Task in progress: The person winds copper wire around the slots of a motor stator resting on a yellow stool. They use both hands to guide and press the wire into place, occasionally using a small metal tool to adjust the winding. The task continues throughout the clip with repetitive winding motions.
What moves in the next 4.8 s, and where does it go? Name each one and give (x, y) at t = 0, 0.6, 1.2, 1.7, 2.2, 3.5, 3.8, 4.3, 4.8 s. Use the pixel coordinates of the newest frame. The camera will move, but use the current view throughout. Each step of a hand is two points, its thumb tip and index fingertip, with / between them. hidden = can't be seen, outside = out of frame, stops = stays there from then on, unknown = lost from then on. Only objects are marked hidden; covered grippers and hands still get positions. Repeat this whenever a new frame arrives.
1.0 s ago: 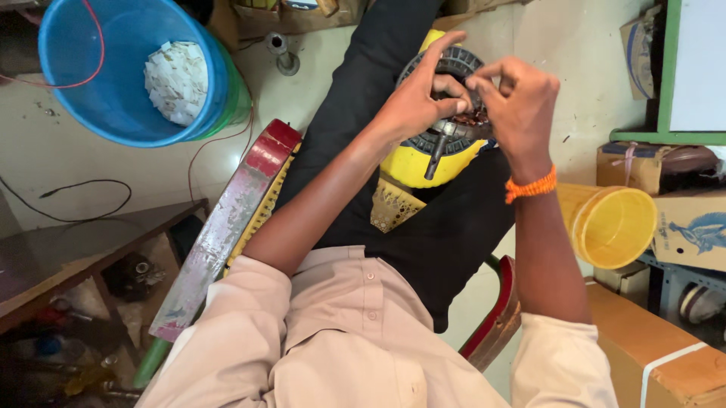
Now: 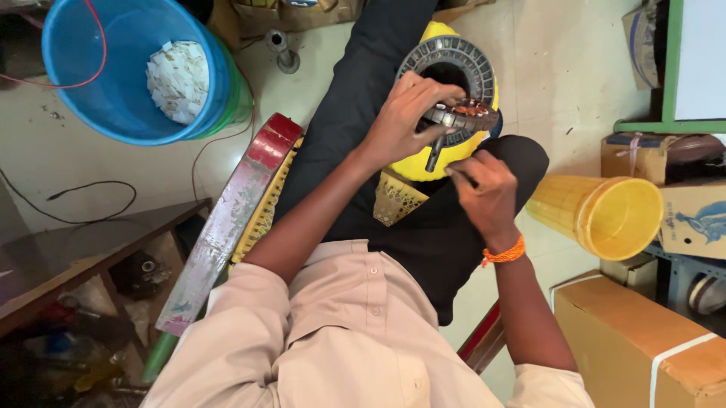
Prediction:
motor stator with metal shaft: (459, 116) (459, 114) (477, 107) (462, 117) (467, 113) (470, 118) (466, 118) (461, 116) (469, 112)
thin copper wire: (467, 125) (484, 106) (494, 88) (477, 114) (473, 117) (486, 97) (482, 96) (473, 113) (474, 121)
left hand: (450, 134)/(459, 94) (450, 127)/(451, 99) (489, 88)/(464, 20) (475, 106)/(496, 58) (465, 97)/(485, 67) (462, 134)/(464, 101) (480, 93)/(461, 15) (464, 103)/(495, 45) (459, 124)/(475, 77)
right hand: (449, 169)/(452, 166) (500, 97)/(508, 93) (499, 66)/(504, 60) (480, 124)/(485, 123) (447, 151)/(448, 147) (497, 75)/(505, 71) (485, 70)/(493, 66) (470, 124)/(476, 112) (443, 162)/(443, 161)

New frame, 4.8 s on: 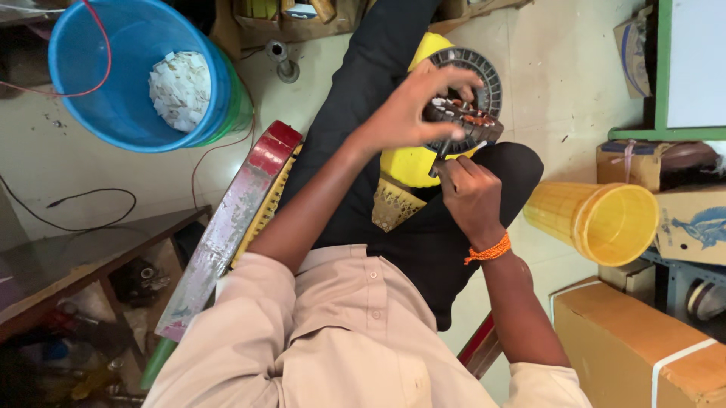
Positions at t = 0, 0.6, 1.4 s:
thin copper wire: (470, 128) (489, 118) (478, 108)
left hand: (455, 131)/(469, 86) (450, 134)/(459, 108) (472, 107)/(476, 35)
right hand: (439, 169)/(439, 168) (504, 120)/(512, 120) (483, 88)/(491, 85)

